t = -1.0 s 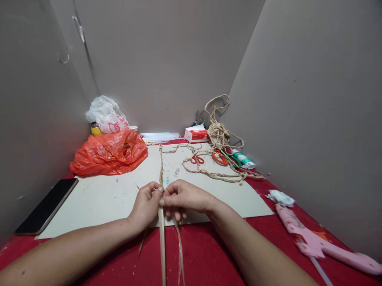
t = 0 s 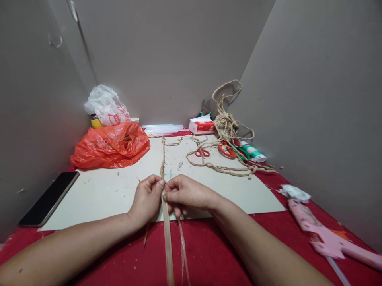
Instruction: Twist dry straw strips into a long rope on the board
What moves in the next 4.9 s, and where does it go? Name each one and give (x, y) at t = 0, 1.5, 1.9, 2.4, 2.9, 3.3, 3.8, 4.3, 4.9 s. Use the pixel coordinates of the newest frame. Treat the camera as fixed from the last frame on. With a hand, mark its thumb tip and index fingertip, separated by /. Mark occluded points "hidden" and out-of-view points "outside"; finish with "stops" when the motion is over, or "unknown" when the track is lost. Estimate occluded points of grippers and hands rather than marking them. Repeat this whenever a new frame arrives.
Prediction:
braided straw rope: (162, 175) (162, 174) (160, 174) (163, 176) (167, 178) (170, 179) stops
dry straw strip: hidden hidden hidden (135, 137) (211, 215) (216, 215) (202, 223) (213, 236) (219, 235)
left hand: (167, 180)/(166, 187) (165, 180)/(164, 186) (165, 181)/(164, 187) (168, 182)/(170, 187) (173, 184)/(171, 194) (176, 187)/(173, 194) (174, 187)/(173, 195) (175, 187)/(174, 199) (175, 188)/(175, 195)

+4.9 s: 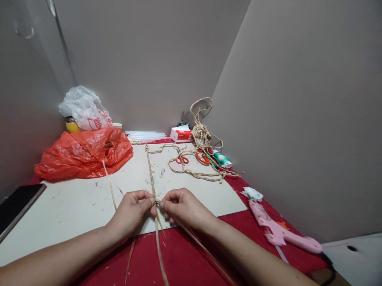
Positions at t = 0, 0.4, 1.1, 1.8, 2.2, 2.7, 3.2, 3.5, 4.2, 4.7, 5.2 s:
dry straw strip: (198, 242) (176, 260) (119, 257) (124, 256) (113, 258) (119, 254) hidden hidden hidden hidden hidden
left hand: (158, 197)/(158, 205) (159, 200)/(160, 209) (159, 198)/(155, 206) (158, 197)/(155, 198) (157, 194)/(153, 198) (156, 198)/(156, 200) (161, 215)/(163, 202) (155, 194)/(155, 195) (159, 202)/(154, 213) (163, 203)/(156, 212) (160, 205)/(158, 214)
right hand: (159, 203)/(163, 210) (153, 205)/(157, 218) (156, 192)/(155, 193) (152, 198)/(156, 211) (154, 200)/(155, 212) (154, 202)/(151, 209) (153, 203)/(161, 210) (153, 205)/(157, 210) (155, 206)/(160, 216) (158, 208)/(164, 219) (160, 213)/(162, 225)

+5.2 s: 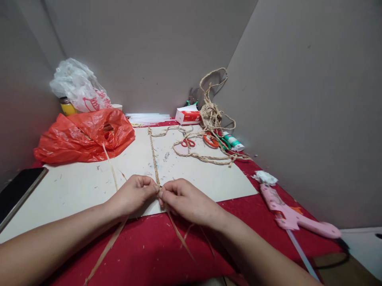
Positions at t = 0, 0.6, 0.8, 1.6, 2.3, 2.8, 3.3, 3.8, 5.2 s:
left hand: (162, 189)/(160, 197) (162, 187)/(155, 194) (164, 186)/(158, 194) (164, 196)/(167, 202) (159, 188)/(161, 184) (159, 192)/(160, 202) (163, 192)/(158, 202) (165, 192)/(157, 202) (166, 204)/(172, 201)
right hand: (162, 196)/(164, 208) (162, 200)/(168, 214) (159, 182)/(161, 193) (160, 192)/(165, 204) (156, 192)/(163, 201) (160, 197)/(164, 207) (167, 194)/(169, 206) (162, 210)/(162, 220) (161, 195)/(164, 207)

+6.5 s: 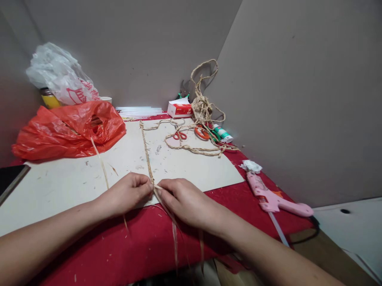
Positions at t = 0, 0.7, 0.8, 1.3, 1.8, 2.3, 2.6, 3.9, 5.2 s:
braided straw rope: (150, 172) (151, 173) (151, 173) (151, 173) (152, 174) (153, 172) (153, 172) hidden (153, 182)
left hand: (156, 187)/(148, 198) (160, 188)/(152, 198) (160, 187)/(152, 198) (161, 190)/(157, 201) (160, 197)/(164, 203) (152, 184)/(157, 183) (156, 190)/(156, 201) unknown
right hand: (161, 190)/(165, 202) (159, 238)/(173, 255) (165, 196)/(168, 209) (151, 187)/(162, 204) (153, 190)/(163, 203) (153, 190)/(154, 198) (154, 190)/(156, 201) (159, 217)/(165, 225) (154, 196)/(155, 208)

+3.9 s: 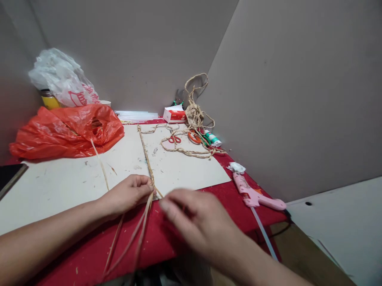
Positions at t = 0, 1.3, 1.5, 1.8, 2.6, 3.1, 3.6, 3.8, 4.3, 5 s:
braided straw rope: hidden (151, 180) (152, 175) (151, 173) (150, 174) (147, 179) (146, 196) (144, 176) (145, 172) (149, 173)
dry straw strip: (101, 164) (101, 164) (101, 164) (101, 164) (101, 164) (101, 164) (106, 167) (108, 121) (167, 187) (163, 195)
right hand: (158, 208)/(163, 216) (152, 192)/(154, 202) (153, 188)/(158, 199) (150, 188)/(154, 200) (165, 194)/(164, 206) (121, 150)/(119, 155) (91, 148)/(90, 147) (104, 121)/(103, 123) (166, 190)/(170, 191) (160, 195)/(166, 198)

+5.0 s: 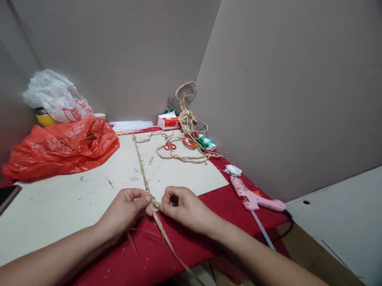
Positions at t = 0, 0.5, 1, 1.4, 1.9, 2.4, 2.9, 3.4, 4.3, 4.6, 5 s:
dry straw strip: (162, 207) (161, 208) (189, 237) (178, 261) hidden hidden hidden hidden hidden hidden hidden
left hand: (156, 196)/(154, 207) (158, 196)/(157, 204) (156, 195)/(153, 211) (155, 199)/(153, 207) (157, 200)/(154, 202) (157, 197)/(151, 194) (154, 198)/(149, 203) (156, 209)/(156, 205) (159, 208)/(157, 211) (154, 208)/(155, 218) (155, 203)/(153, 215)
right hand: (158, 207)/(165, 210) (161, 207)/(165, 211) (160, 209)/(164, 211) (153, 209)/(156, 221) (160, 197)/(162, 205) (145, 197)/(153, 211) (149, 196)/(149, 211) (150, 201)/(156, 211) (148, 203)/(161, 212) (151, 209)/(160, 215) (153, 207)/(162, 216)

